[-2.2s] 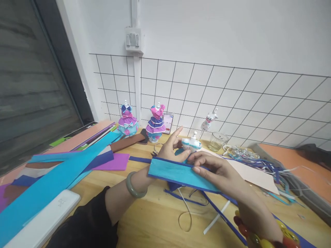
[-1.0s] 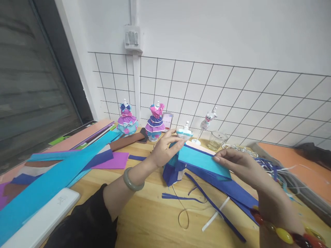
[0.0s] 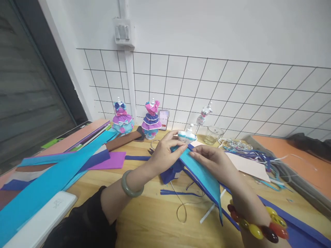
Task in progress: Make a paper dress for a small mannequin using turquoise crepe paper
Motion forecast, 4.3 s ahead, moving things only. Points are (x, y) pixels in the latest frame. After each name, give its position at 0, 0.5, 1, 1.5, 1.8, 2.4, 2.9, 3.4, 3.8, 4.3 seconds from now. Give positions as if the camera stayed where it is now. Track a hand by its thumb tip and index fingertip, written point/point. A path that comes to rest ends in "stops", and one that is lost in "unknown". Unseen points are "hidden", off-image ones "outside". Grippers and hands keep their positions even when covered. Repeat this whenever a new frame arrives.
turquoise crepe paper strip with dark blue trim: (203, 174) (205, 171) (204, 170) (205, 170) (208, 170) (207, 169) stops
left hand: (187, 147)/(189, 148) (189, 149)/(189, 146) (188, 149)/(190, 150) (192, 157)/(193, 150) (191, 160)/(195, 150) (191, 152)/(195, 153) stops
right hand: (189, 153)/(190, 159) (198, 150)/(196, 156) (195, 150)/(193, 151) (199, 149)/(199, 153) (202, 152)/(200, 155) (201, 151)/(202, 154) (200, 149)/(203, 154) stops

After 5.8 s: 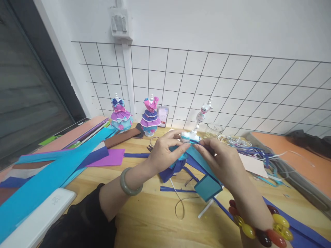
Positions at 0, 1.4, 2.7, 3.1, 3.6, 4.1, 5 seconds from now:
turquoise crepe paper strip with dark blue trim: (202, 163) (201, 160) (199, 159) (199, 161) (196, 158) (194, 159) (197, 165)
left hand: (189, 146)/(190, 149) (185, 142)/(178, 140) (186, 145)/(192, 137) (190, 148)/(192, 138) (186, 143)/(186, 137) stops

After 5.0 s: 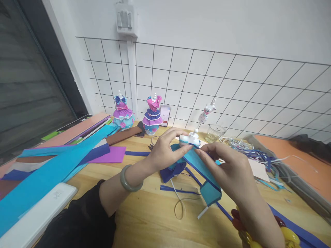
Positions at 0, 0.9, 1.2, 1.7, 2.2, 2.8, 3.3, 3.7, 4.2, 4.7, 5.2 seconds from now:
left hand: (191, 146)/(189, 138) (194, 149)/(189, 137) (194, 149)/(188, 137) (189, 140)/(189, 137) (190, 147)/(190, 137) stops
right hand: (199, 152)/(201, 156) (203, 150)/(202, 153) (202, 150)/(200, 151) (200, 149)/(200, 150) (201, 151)/(200, 149) (200, 152)/(198, 150) (201, 152)/(199, 151) (200, 151)/(197, 149) stops

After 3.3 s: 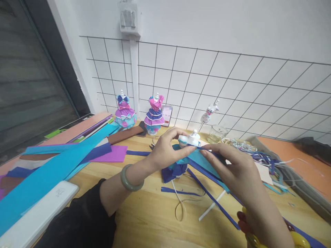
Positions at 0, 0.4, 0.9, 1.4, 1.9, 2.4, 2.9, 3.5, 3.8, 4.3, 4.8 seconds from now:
left hand: (193, 148)/(188, 138) (195, 148)/(189, 138) (194, 148)/(191, 139) (195, 150)/(193, 137) (194, 149)/(193, 136) (194, 150)/(196, 129) (194, 149)/(190, 123) (195, 147)/(184, 135) (193, 146)/(191, 141) stops

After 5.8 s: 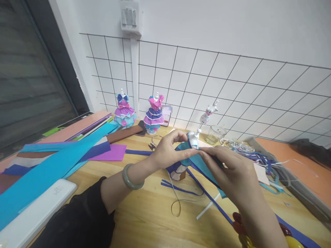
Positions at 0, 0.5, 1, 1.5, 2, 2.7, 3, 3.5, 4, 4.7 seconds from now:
turquoise crepe paper strip with dark blue trim: (203, 167) (204, 167) (209, 174) (207, 170) (208, 166) (212, 163) stops
small white mannequin in a blue and turquoise paper dress: (184, 158) (183, 161) (183, 164) (184, 164) (185, 164) (187, 167) (188, 167) (189, 168) (190, 168) (187, 165)
left hand: (198, 153)/(187, 143) (196, 152)/(186, 141) (196, 153)/(187, 141) (195, 146)/(188, 141) (196, 148)/(185, 142) (198, 163)/(188, 146) (197, 164)/(190, 146) (198, 162)/(191, 148) (197, 163)/(194, 149) (199, 153)/(186, 145)
right hand: (202, 155)/(199, 153) (207, 157)/(205, 161) (202, 159)/(198, 157) (205, 157)/(201, 158) (206, 158)/(204, 158) (209, 163)/(207, 162) (209, 163)/(209, 167) (200, 162)/(210, 149) (200, 158)/(212, 129) (207, 158)/(209, 152)

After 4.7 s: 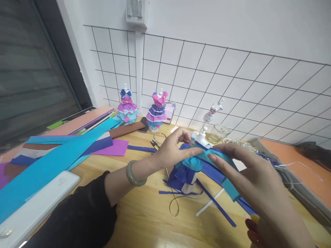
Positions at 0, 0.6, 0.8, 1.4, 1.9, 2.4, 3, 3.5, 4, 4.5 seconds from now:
turquoise crepe paper strip with dark blue trim: (214, 161) (208, 162) (206, 161) (207, 166) (207, 167) (207, 169) (209, 166) (210, 170) (212, 173) (211, 174)
left hand: (203, 151)/(189, 143) (203, 147)/(181, 140) (203, 149)/(184, 135) (201, 149)/(195, 140) (200, 151)/(196, 142) (201, 153)/(196, 143) (202, 154)/(196, 143) (202, 153)/(197, 144) (202, 156)/(198, 144) (202, 157)/(200, 144)
right hand: (211, 156)/(213, 151) (213, 157)/(214, 162) (212, 158)/(215, 166) (210, 158)/(211, 158) (210, 162)/(206, 159) (209, 161)/(206, 162) (213, 156)/(213, 158) (211, 158)/(211, 160) (212, 158)/(211, 163) (210, 160)/(212, 164)

